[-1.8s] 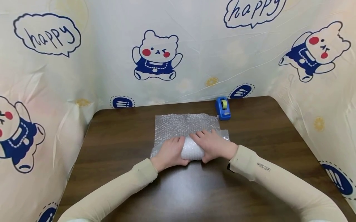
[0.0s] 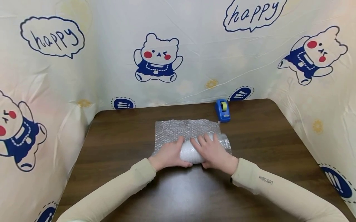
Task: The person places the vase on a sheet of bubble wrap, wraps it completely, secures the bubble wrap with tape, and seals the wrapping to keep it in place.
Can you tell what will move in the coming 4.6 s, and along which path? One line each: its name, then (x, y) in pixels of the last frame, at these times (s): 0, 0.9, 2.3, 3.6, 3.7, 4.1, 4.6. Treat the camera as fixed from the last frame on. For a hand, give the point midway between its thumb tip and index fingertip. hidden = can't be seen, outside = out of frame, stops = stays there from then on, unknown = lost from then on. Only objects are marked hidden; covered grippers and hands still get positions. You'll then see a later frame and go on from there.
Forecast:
white vase in bubble wrap: (192, 150) (191, 149) (192, 147) (190, 145) stops
left hand: (183, 154) (182, 153) (179, 150) (175, 149) (176, 149) (174, 147) (177, 146)
right hand: (191, 153) (190, 149) (191, 146) (192, 142) (193, 141) (191, 138) (192, 136)

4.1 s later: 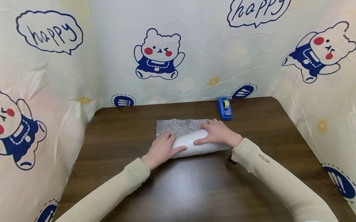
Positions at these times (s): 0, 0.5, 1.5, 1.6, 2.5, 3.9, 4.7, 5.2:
right hand: (192, 137) (193, 134) (187, 148) (187, 148) (187, 143) (184, 135) (187, 144) (187, 145)

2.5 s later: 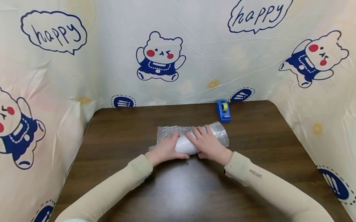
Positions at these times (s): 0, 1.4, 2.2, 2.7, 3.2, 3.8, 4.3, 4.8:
right hand: (187, 144) (184, 137) (186, 146) (187, 147) (186, 144) (185, 140) (188, 141) (190, 143)

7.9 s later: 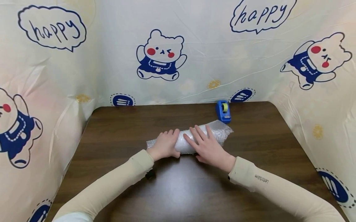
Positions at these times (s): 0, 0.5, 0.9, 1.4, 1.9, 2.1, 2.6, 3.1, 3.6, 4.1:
white vase in bubble wrap: (189, 141) (190, 147) (190, 144) (188, 143) (187, 141) (186, 143) (189, 147) (186, 143) (185, 141) (182, 140)

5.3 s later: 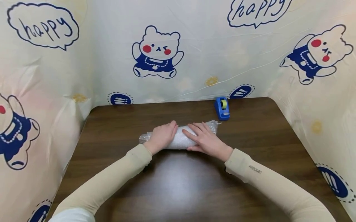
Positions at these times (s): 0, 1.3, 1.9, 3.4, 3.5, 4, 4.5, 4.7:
right hand: (180, 141) (220, 111) (223, 109) (222, 113) (222, 113) (223, 115) (224, 118) (226, 120)

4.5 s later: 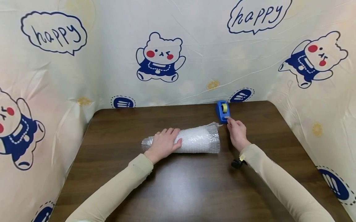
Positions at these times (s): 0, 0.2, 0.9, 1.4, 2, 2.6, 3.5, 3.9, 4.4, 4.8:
left hand: (175, 135) (175, 135) (174, 135) (175, 135) (175, 135) (175, 135) (175, 135) (175, 135) (175, 135) (179, 141)
right hand: (225, 121) (227, 122) (226, 121) (229, 123) (225, 114) (224, 118) (223, 121) (222, 124) (222, 124) (224, 121)

